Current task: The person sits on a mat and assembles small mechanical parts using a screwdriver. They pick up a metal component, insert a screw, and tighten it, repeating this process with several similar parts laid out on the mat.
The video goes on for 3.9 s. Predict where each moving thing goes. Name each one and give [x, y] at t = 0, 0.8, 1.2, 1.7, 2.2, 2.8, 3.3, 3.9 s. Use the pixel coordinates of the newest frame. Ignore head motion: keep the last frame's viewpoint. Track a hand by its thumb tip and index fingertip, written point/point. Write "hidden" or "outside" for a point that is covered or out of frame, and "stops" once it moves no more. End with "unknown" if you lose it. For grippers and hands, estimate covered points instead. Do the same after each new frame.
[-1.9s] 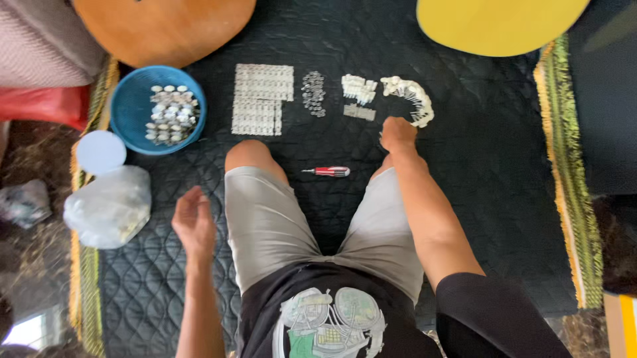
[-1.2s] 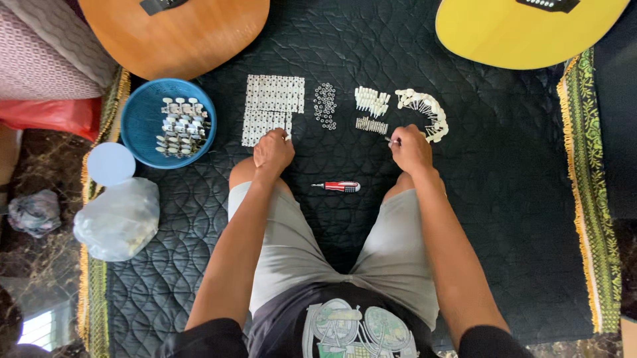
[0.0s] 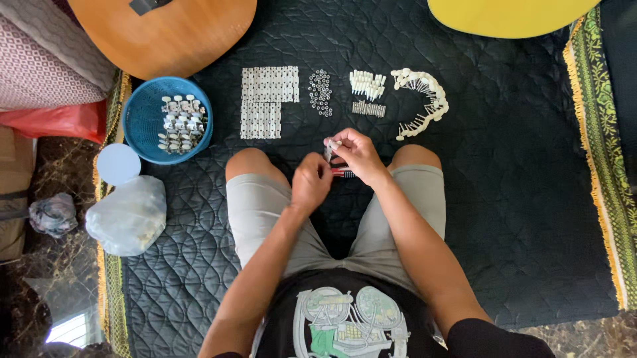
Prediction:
tuning key with white knob: [334, 145] [337, 148] [333, 152] [333, 154] [329, 158] [327, 158] [322, 157] [325, 147]
left hand: [327, 168]/[326, 168] [323, 155]/[331, 153] [326, 154]/[328, 155] [326, 153]/[331, 156] [311, 152]/[324, 158] [317, 156]/[322, 161] [310, 154]/[316, 158] [315, 148]/[324, 154]
right hand: [330, 146]/[332, 140] [337, 151]/[335, 143] [334, 155]/[332, 148] [334, 155]/[331, 148] [330, 158]/[324, 155] [329, 158]/[323, 157] [324, 161]/[322, 152] [354, 126]/[351, 120]

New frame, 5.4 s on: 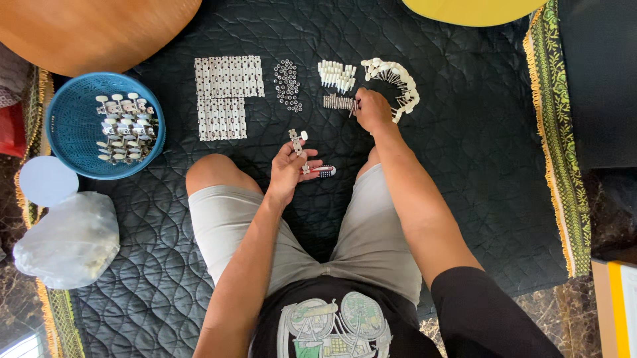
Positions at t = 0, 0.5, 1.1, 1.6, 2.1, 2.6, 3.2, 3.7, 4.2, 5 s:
tuning key with white knob: [303, 136] [303, 136] [305, 136] [302, 141] [307, 153] [310, 155] [310, 155] [311, 155] [304, 150] [303, 150]
metal string post: [353, 106] [353, 106] [352, 108] [344, 120] hidden hidden hidden hidden hidden hidden
left hand: [304, 154]/[303, 143] [305, 156]/[304, 143] [305, 156]/[305, 142] [297, 150]/[305, 150] [299, 159]/[306, 158] [301, 158]/[306, 155] [302, 159]/[309, 150] [303, 159]/[309, 149] [291, 159]/[297, 146] [291, 155]/[294, 143]
right hand: [354, 113]/[358, 99] [349, 117]/[355, 101] [351, 115]/[355, 106] [349, 120]/[345, 112] [304, 150]/[302, 140] [299, 156]/[296, 148] [300, 156]/[296, 149] [305, 143]/[300, 136] [305, 107]/[303, 103] [302, 107]/[300, 109]

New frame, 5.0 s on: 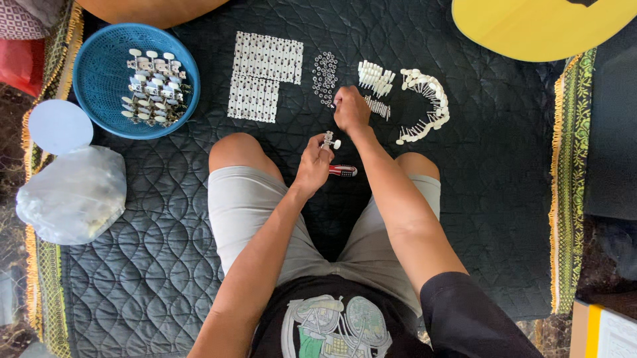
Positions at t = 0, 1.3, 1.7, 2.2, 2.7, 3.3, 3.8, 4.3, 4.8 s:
small round metal gear: [333, 104] [335, 149] [333, 148] [333, 149] [333, 148] [332, 149] [332, 149] [331, 149] [329, 145]
left hand: [323, 147]/[327, 136] [327, 155]/[330, 143] [327, 155]/[330, 144] [327, 155]/[330, 144] stops
right hand: [339, 102]/[336, 103] [336, 148]/[335, 147] [336, 148]/[335, 144] [337, 148]/[334, 146] [337, 148]/[335, 146] [337, 148]/[334, 145] [335, 147]/[334, 144] [334, 147]/[333, 144] [353, 137]/[347, 135]

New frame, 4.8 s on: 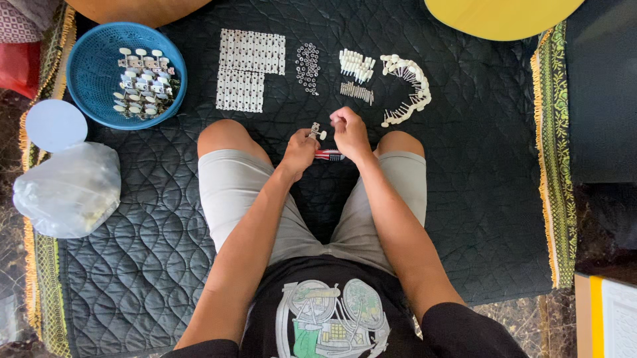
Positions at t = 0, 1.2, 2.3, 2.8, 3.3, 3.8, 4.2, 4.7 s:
red and white screwdriver: [325, 155] [338, 127] [332, 131] stops
metal tuner base plate: [314, 132] [308, 129] [308, 128] [308, 126] [304, 126] [298, 122] stops
tuning key with white knob: [321, 135] [316, 131] [316, 131] [314, 130] [309, 127] [301, 123] stops
left hand: [311, 138]/[315, 135] [304, 135]/[309, 129] [305, 135]/[305, 126] [304, 133]/[302, 122] [304, 132]/[296, 116] [296, 131]/[287, 112] [295, 131]/[285, 111] [295, 129]/[282, 108]
right hand: [336, 119]/[331, 118] [342, 136]/[342, 123] [337, 139]/[335, 126] [334, 138]/[332, 130] [338, 130]/[338, 126] [331, 138]/[332, 131] [334, 140]/[335, 128] [329, 144]/[336, 127]

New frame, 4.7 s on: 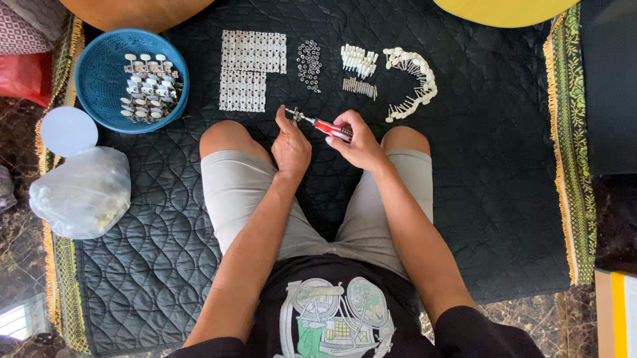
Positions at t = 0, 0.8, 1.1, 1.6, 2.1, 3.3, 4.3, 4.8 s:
right hand: [329, 141]/[335, 124] [338, 124]/[330, 120] [329, 135]/[336, 121] [333, 130]/[332, 122] [336, 126]/[330, 127] [326, 134]/[335, 117] [332, 126]/[331, 122] [332, 129]/[334, 116]

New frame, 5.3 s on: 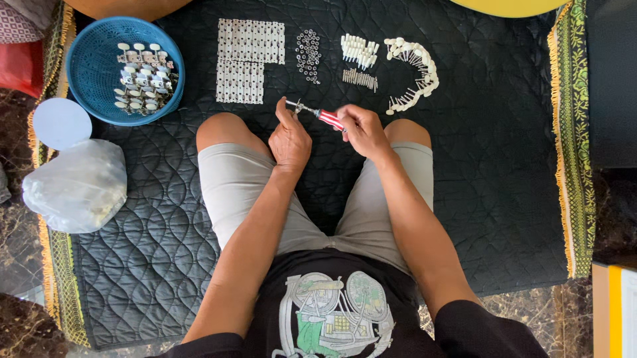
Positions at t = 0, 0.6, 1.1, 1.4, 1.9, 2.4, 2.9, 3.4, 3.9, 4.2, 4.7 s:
right hand: [339, 119]/[333, 118] [335, 116]/[333, 106] [333, 124]/[335, 114] [334, 126]/[338, 111] [339, 116]/[335, 117] [339, 114]/[337, 105] [338, 120]/[342, 105] [340, 113]/[336, 115] [337, 120]/[340, 106] [340, 113]/[335, 113] [334, 122]/[338, 106]

